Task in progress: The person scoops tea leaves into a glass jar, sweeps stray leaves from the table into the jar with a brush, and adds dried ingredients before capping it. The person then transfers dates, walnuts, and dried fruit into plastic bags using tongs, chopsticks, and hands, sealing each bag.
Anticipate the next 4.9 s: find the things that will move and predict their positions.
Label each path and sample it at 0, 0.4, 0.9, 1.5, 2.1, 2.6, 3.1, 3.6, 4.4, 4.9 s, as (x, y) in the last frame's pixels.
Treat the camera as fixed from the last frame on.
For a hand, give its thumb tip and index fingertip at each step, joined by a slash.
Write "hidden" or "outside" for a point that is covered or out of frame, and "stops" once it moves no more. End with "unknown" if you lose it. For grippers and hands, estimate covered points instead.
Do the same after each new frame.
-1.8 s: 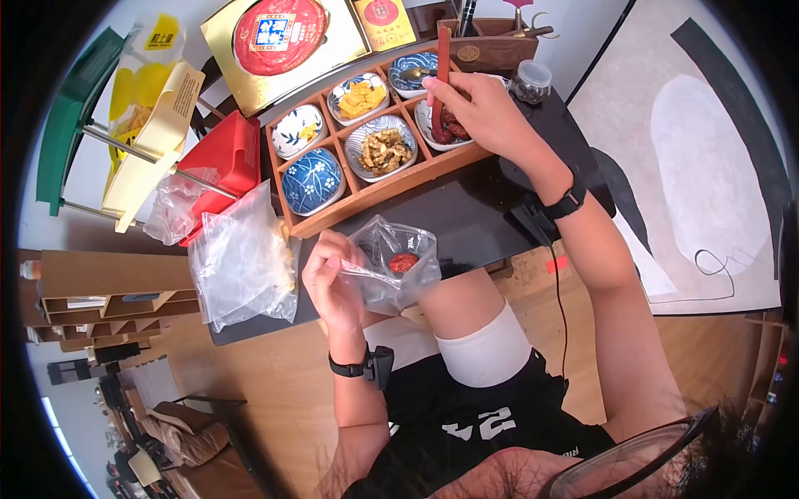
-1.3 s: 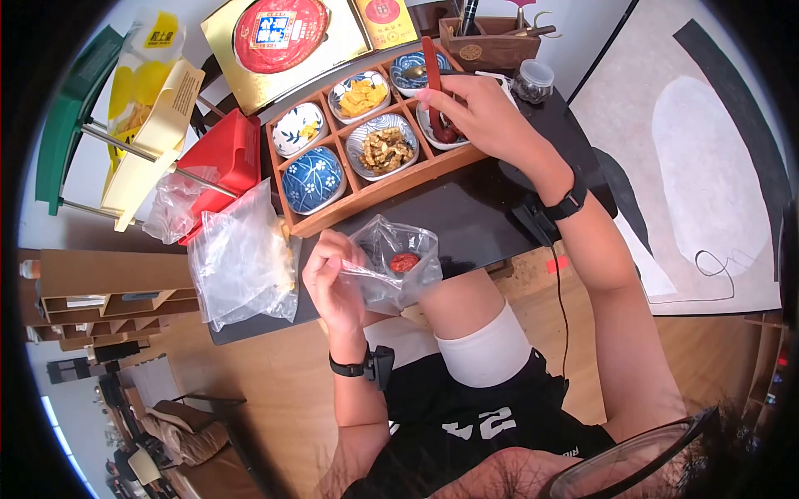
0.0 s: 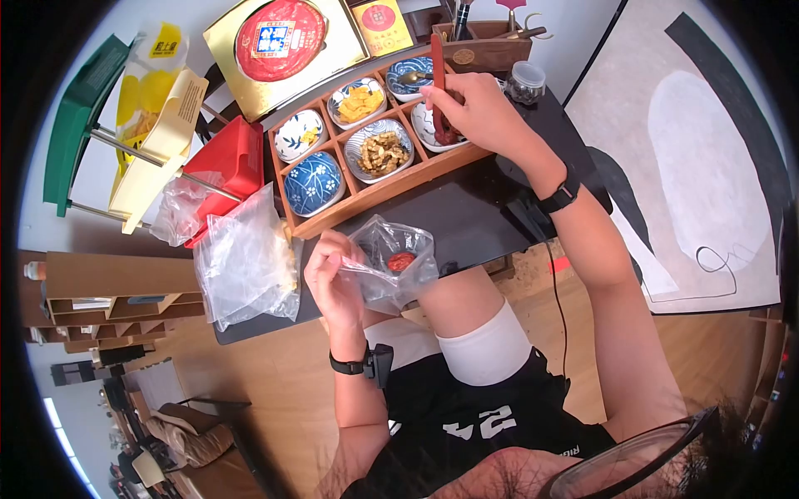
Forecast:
reddish wooden tongs: (439, 84) (443, 74) (452, 62) (450, 118) (444, 92) (469, 72) (449, 97) (424, 152) (455, 103) (443, 134)
dried red date: (401, 262) (401, 262) (401, 261) (401, 260) (399, 262) (409, 281) stops
dried red date: (444, 137) (444, 137) (444, 137) (439, 135) (412, 202) (388, 267) (386, 264) (386, 262) (387, 264) (378, 266)
dried red date: (456, 132) (456, 132) (456, 132) (456, 132) (456, 132) (456, 132) (455, 132) (390, 194) (422, 274) (424, 273)
dried red date: hidden (449, 119) (449, 119) (449, 119) (449, 119) (449, 119) (449, 119) (449, 118) (449, 116) (403, 253)
right hand: (424, 92)/(436, 105) (427, 82)/(443, 99) (437, 67)/(435, 70) (445, 137)/(425, 114) (419, 123)/(407, 98) (437, 90)/(436, 71) (450, 117)/(446, 95) (404, 168)/(389, 149) (445, 122)/(446, 100) (405, 160)/(395, 151)

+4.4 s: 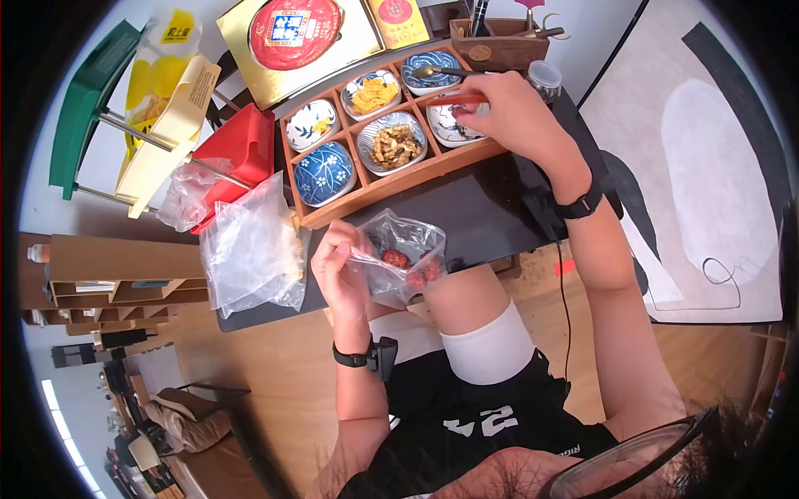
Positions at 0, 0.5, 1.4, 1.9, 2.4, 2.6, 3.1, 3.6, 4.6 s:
reddish wooden tongs: (472, 99) (460, 129) (520, 75) (568, 41) (562, 139) (560, 142) (540, 171) stops
small clear zip bag: (399, 258) (400, 257) (398, 260) (395, 266) (389, 273) (387, 276) (385, 282) (384, 299) (396, 325)
dried red date: (464, 112) (412, 248) (414, 252) (413, 254) (404, 261) hidden hidden hidden hidden
left hand: (341, 247)/(353, 254) (341, 247)/(354, 254) (341, 248)/(353, 255) (343, 243)/(356, 253) (345, 242)/(357, 253) (348, 245)/(358, 256) (348, 252)/(358, 262) (351, 257)/(361, 232) (338, 288)/(303, 251)
right hand: (460, 118)/(462, 95) (419, 154)/(409, 144) (484, 51)/(471, 53) (560, 43)/(561, 37) (560, 147)/(564, 131) (553, 147)/(559, 132) (419, 295)/(416, 262) (428, 297)/(447, 297) (484, 327)/(493, 330)

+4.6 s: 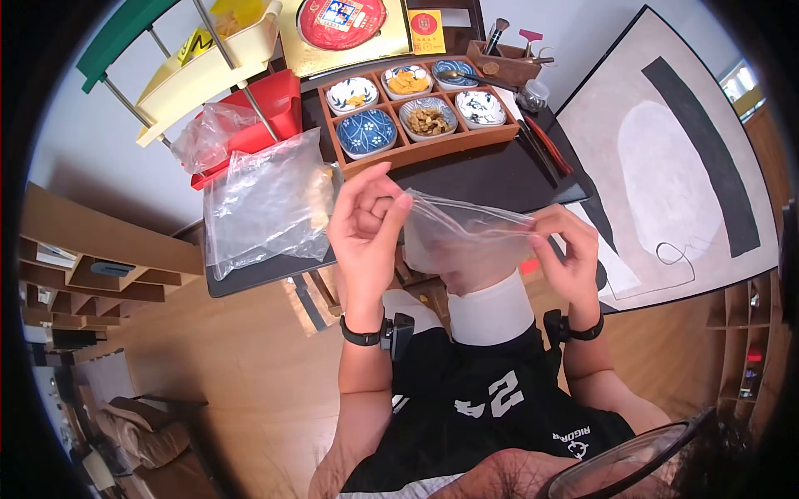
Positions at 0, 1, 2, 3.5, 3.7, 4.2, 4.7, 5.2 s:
small clear zip bag: (462, 237) (443, 247) (452, 287) (442, 308) (443, 310) (443, 305) stops
left hand: (410, 204)/(386, 165) (383, 232)/(364, 217) (404, 267)/(391, 235) (440, 304)/(441, 292) (439, 306)/(443, 294) (440, 301)/(442, 283) (445, 302)/(445, 282) (430, 295)/(431, 277)
right hand: (528, 240)/(537, 239) (505, 240)/(505, 207) (492, 257)/(483, 218) (460, 303)/(461, 300) (457, 304)/(455, 299) (461, 299)/(462, 296) (460, 298)/(460, 295) (463, 296)/(466, 291)

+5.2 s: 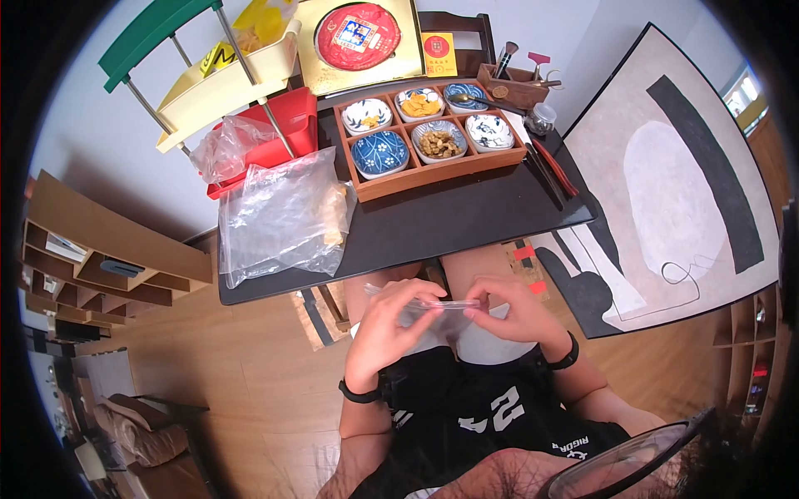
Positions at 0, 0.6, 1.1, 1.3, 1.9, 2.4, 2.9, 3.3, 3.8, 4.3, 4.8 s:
left hand: (437, 312)/(438, 295) (434, 310)/(435, 294) (433, 309)/(432, 294) (434, 312)/(434, 296) (445, 319)/(448, 304) (444, 320)/(447, 302) (444, 319)/(444, 304) (440, 319)/(442, 303) (444, 323)/(448, 308) (441, 320)/(447, 300) (444, 326)/(449, 300)
right hand: (468, 314)/(472, 309) (471, 311)/(478, 311) (473, 313)/(480, 313) (474, 315)/(481, 315) (460, 319)/(461, 312) (462, 319)/(464, 317) (464, 320)/(466, 315) (463, 318)/(467, 314) (463, 324)/(464, 319) stops

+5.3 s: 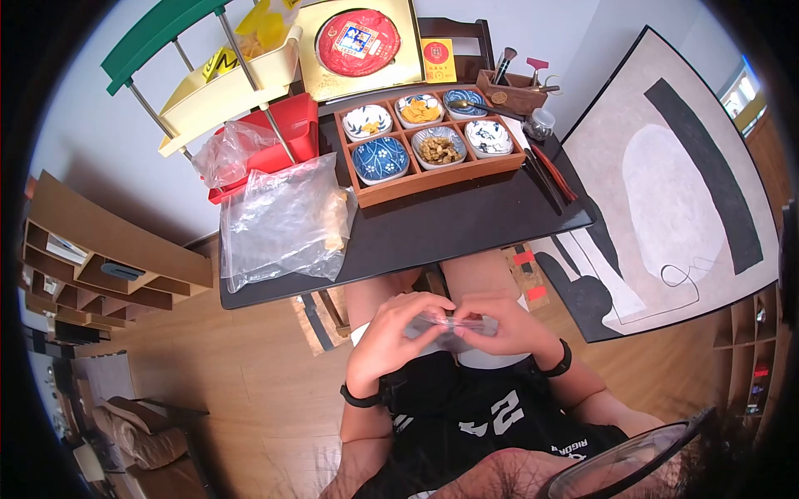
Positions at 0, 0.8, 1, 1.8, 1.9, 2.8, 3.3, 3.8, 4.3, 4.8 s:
small clear zip bag: (448, 332) (447, 333) (447, 333) (445, 334) (445, 335) (420, 342) (403, 339) (401, 339) (409, 337) (417, 331)
left hand: (442, 329)/(450, 307) (441, 327)/(448, 306) (442, 327)/(451, 307) (438, 328)/(436, 321) (437, 331)/(435, 323) (413, 343)/(413, 327) (398, 333)/(403, 327) (400, 331)/(405, 328) (401, 323)/(414, 326) (392, 305)/(404, 317)
right hand: (461, 332)/(461, 325) (458, 330)/(458, 325) (458, 330)/(458, 324) (462, 336)/(465, 332) (462, 334)/(467, 332) (432, 344)/(442, 345) (419, 343)/(426, 342) (413, 338)/(424, 340) (421, 339)/(436, 339) (437, 339)/(454, 338)

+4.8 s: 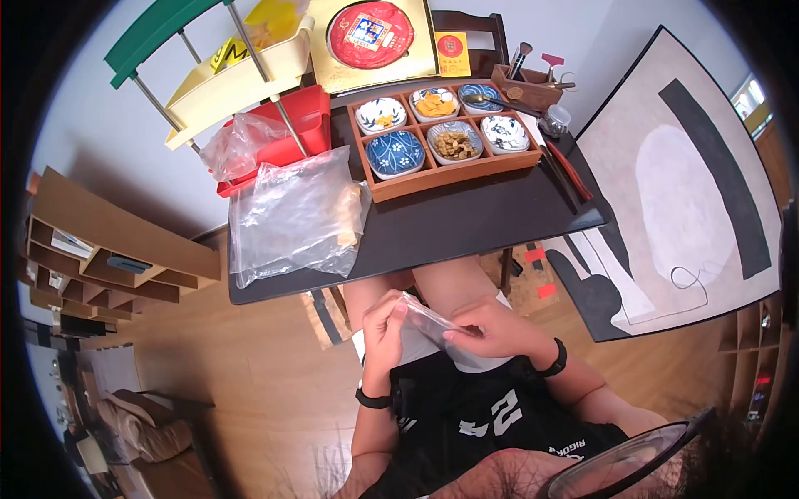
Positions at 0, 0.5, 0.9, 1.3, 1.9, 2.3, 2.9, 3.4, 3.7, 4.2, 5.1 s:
small clear zip bag: (431, 329) (444, 330) (448, 334) (444, 331) (439, 333) (437, 328) (435, 327) (437, 325) (436, 326) (448, 318) (451, 314)
left hand: (406, 303)/(417, 315) (448, 327)/(449, 319) (445, 323)/(443, 319) (451, 332)/(450, 322) (440, 327)/(432, 320) (431, 314)/(428, 312) (422, 309)/(418, 300) (409, 307)/(411, 296) (399, 303)/(401, 292) (394, 297)/(413, 285) (385, 290)/(414, 297)
right hand: (451, 338)/(468, 338) (462, 339)/(479, 339) (464, 336)/(484, 337) (463, 338)/(481, 339) (460, 331)/(472, 337) (460, 335)/(475, 338) (463, 331)/(476, 334) (470, 327)/(483, 332) (469, 327)/(483, 334) (485, 310)/(489, 323) (493, 298)/(496, 313)

